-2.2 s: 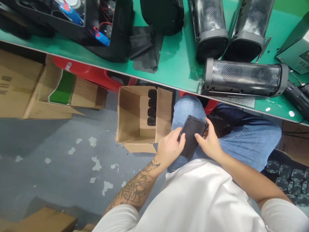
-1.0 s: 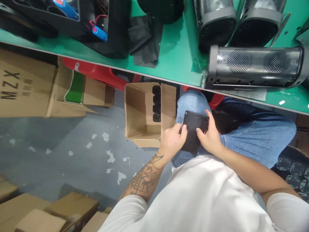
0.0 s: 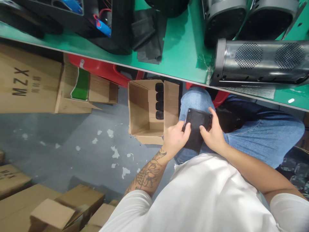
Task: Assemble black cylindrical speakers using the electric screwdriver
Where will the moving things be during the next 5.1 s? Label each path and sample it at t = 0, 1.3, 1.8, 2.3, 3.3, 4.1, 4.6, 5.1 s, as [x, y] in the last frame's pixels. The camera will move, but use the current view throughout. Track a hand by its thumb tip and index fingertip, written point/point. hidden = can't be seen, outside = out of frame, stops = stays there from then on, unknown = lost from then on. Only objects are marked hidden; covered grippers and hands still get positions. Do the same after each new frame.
black slotted grille panel: [196, 130] [192, 123] [188, 117] [184, 120] [186, 120] [183, 112] hidden hidden
black cylindrical speaker body: [263, 63] [263, 63] [263, 63] [257, 76] [241, 150] [199, 115] [151, 106] [158, 103]
left hand: [187, 125]/[183, 132] [182, 112]/[188, 118] [174, 108]/[186, 109] [171, 111]/[186, 110] [173, 111]/[193, 111] [170, 107]/[184, 97] unknown
right hand: [201, 126]/[207, 109] [205, 117]/[207, 104] outside [270, 89]/[253, 60] [269, 153]/[217, 137] [193, 126]/[211, 82] [152, 119]/[155, 77] [150, 120]/[154, 80]

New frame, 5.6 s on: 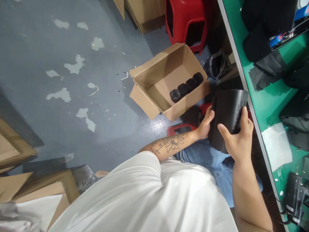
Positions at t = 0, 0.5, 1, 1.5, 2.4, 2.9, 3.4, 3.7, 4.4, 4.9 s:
black cylindrical speaker body: [228, 120] [235, 125] [238, 131] [243, 132] [234, 159] [233, 162] [231, 165] [230, 170] [241, 181] [239, 182]
left hand: [214, 108]/[216, 102] [222, 113]/[224, 105] [227, 120]/[226, 109] [229, 119]/[232, 111] [252, 155]/[241, 127] unknown
right hand: [218, 125]/[242, 108] [225, 131]/[250, 113] [228, 137]/[255, 120] [231, 140]/[261, 123] [231, 170]/[241, 149] unknown

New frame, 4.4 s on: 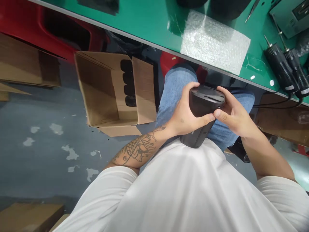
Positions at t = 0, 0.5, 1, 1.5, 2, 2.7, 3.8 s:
black cylindrical speaker body: [201, 116] [204, 118] [209, 118] [202, 118] [211, 119] [205, 117] [194, 112]
left hand: [220, 118]/[201, 85] [220, 122]/[204, 85] [219, 128]/[206, 89] [214, 119]/[202, 82] [222, 131]/[213, 87] [216, 115]/[205, 80] [203, 141]/[179, 100]
right hand: [216, 111]/[212, 87] [216, 113]/[214, 91] [214, 121]/[215, 95] [220, 103]/[212, 91] [224, 119]/[216, 92] [216, 119]/[217, 97] [193, 148]/[192, 119]

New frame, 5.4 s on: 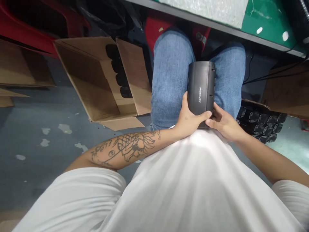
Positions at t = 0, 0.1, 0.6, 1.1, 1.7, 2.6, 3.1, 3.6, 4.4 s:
black cylindrical speaker body: [201, 94] [203, 93] [202, 93] [202, 92] [212, 78] [223, 84] [228, 93] [227, 91] [221, 91]
left hand: [211, 111]/[192, 89] [212, 111]/[194, 89] [212, 111]/[194, 90] [212, 106]/[192, 88] [212, 106]/[200, 60] [230, 103]/[217, 59] [236, 110]/[234, 71] [248, 100]/[235, 72] [221, 109]/[223, 68]
right hand: [204, 120]/[204, 99] [208, 118]/[204, 100] [208, 121]/[199, 103] [204, 118]/[200, 100] [229, 75]/[220, 61] [235, 82]/[237, 68] [248, 90]/[239, 78] [245, 88]/[237, 79] [238, 88]/[238, 72]

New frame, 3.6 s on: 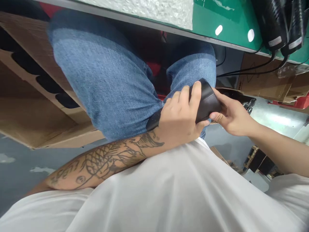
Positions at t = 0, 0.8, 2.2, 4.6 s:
black cylindrical speaker body: [193, 108] [186, 107] hidden hidden
black electric screwdriver: [270, 21] [270, 21] [265, 10] hidden
left hand: [215, 118]/[200, 82] [190, 124]/[184, 79] unknown
right hand: [208, 114]/[204, 87] [201, 113]/[204, 81] [259, 36]/[270, 18] unknown

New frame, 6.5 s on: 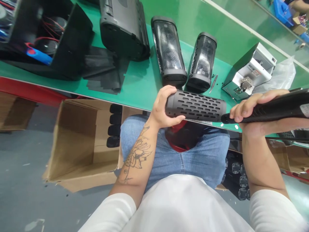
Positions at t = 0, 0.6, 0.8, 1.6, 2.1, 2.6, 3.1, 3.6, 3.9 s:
black electric screwdriver: [270, 110] [302, 96] [306, 69] [274, 111] [261, 99] [267, 97] outside [296, 67] hidden
right hand: outside/[259, 107] outside outside unknown

